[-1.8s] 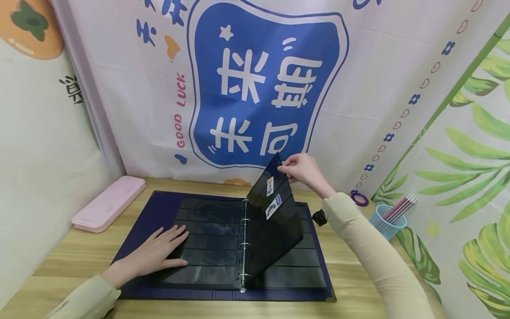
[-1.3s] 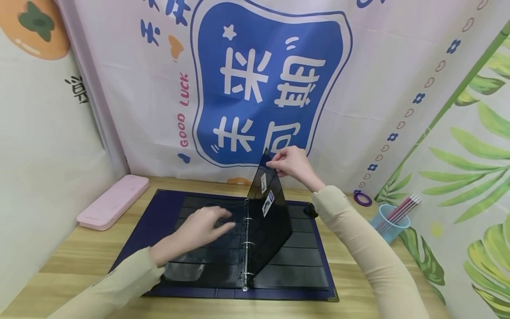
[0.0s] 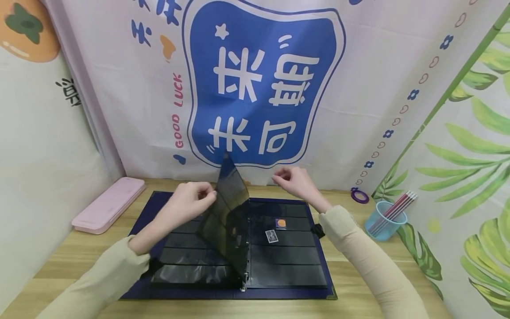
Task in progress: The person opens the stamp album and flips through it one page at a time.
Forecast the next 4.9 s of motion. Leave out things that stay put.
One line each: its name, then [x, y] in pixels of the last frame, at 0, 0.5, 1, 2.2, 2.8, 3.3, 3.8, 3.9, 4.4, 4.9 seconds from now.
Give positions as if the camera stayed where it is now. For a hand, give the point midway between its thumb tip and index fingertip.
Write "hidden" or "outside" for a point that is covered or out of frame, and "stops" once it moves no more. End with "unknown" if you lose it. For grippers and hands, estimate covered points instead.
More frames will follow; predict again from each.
black album page with white and blue stamps: [226, 219] [202, 232] [202, 240] [204, 245] stops
black album page with orange and gray stamps: [284, 243] [284, 243] [284, 243] [284, 243] [284, 243] [284, 243] [284, 243] [284, 243] [278, 241] [274, 238]
left hand: [206, 199] [164, 219] [156, 243] [177, 241] unknown
right hand: [266, 177] [283, 205] [285, 216] [289, 219] [288, 219] unknown

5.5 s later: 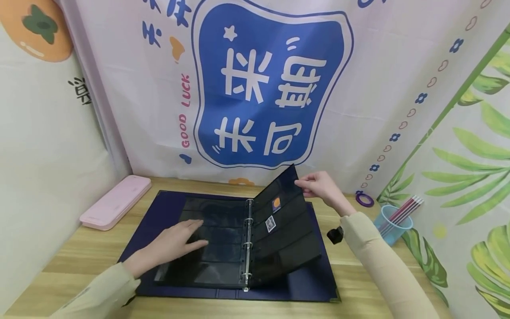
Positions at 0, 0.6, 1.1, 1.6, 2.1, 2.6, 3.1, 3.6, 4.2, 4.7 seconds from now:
black album page with orange and gray stamps: [283, 228] [271, 221] [264, 223] [251, 223] [236, 216] [225, 219] [209, 226] [205, 233] [206, 239] hidden
left hand: [199, 231] [262, 208] [268, 207] [244, 205] [217, 207] [200, 211] [180, 210] [163, 230] [161, 246] unknown
right hand: [290, 183] [269, 171] [261, 169] [271, 185] [274, 233] [276, 237] stops

